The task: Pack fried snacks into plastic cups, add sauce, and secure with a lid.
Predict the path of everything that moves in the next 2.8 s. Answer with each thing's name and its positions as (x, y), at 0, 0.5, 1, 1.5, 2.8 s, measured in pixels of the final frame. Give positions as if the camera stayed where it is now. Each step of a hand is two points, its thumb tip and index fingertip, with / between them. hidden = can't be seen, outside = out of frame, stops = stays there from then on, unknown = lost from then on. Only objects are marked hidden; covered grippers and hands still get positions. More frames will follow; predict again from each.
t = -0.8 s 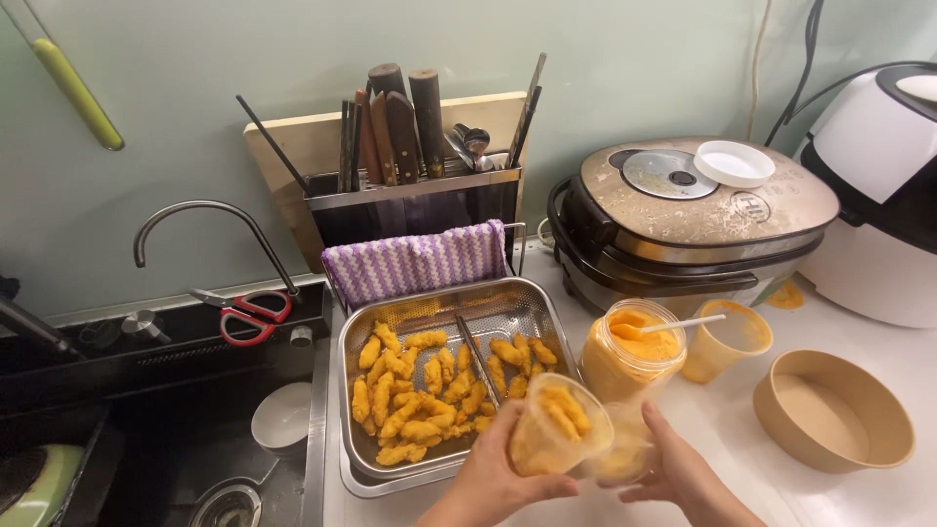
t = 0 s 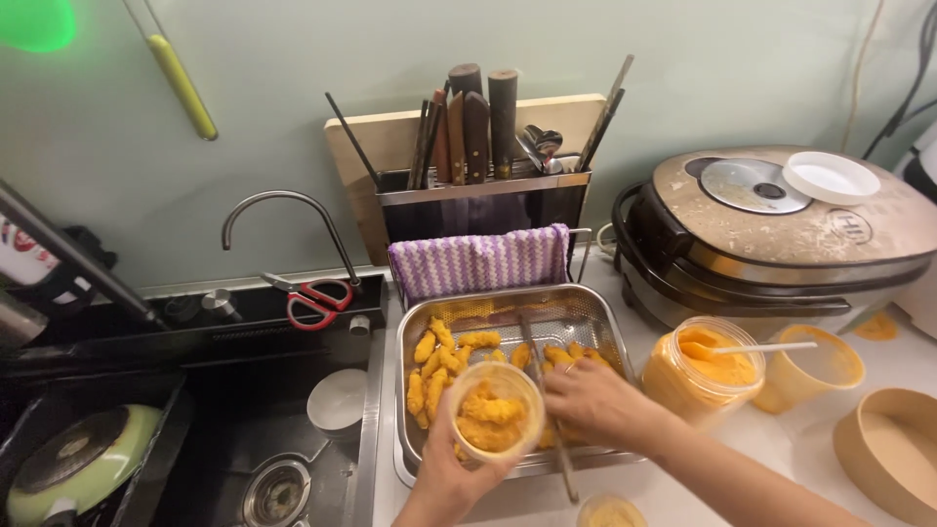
clear plastic cup of fried snacks: (492, 416) (810, 459) (906, 441) (860, 439) (873, 431)
dark wooden chopsticks: (546, 405) outside outside outside outside
fried snack piece: hidden hidden hidden (899, 439) outside
left hand: (516, 456)/(483, 375) (834, 524)/(791, 419) (934, 492)/(887, 419) (881, 488)/(841, 410) (899, 472)/(845, 394)
right hand: (568, 421)/(542, 406) outside outside outside outside

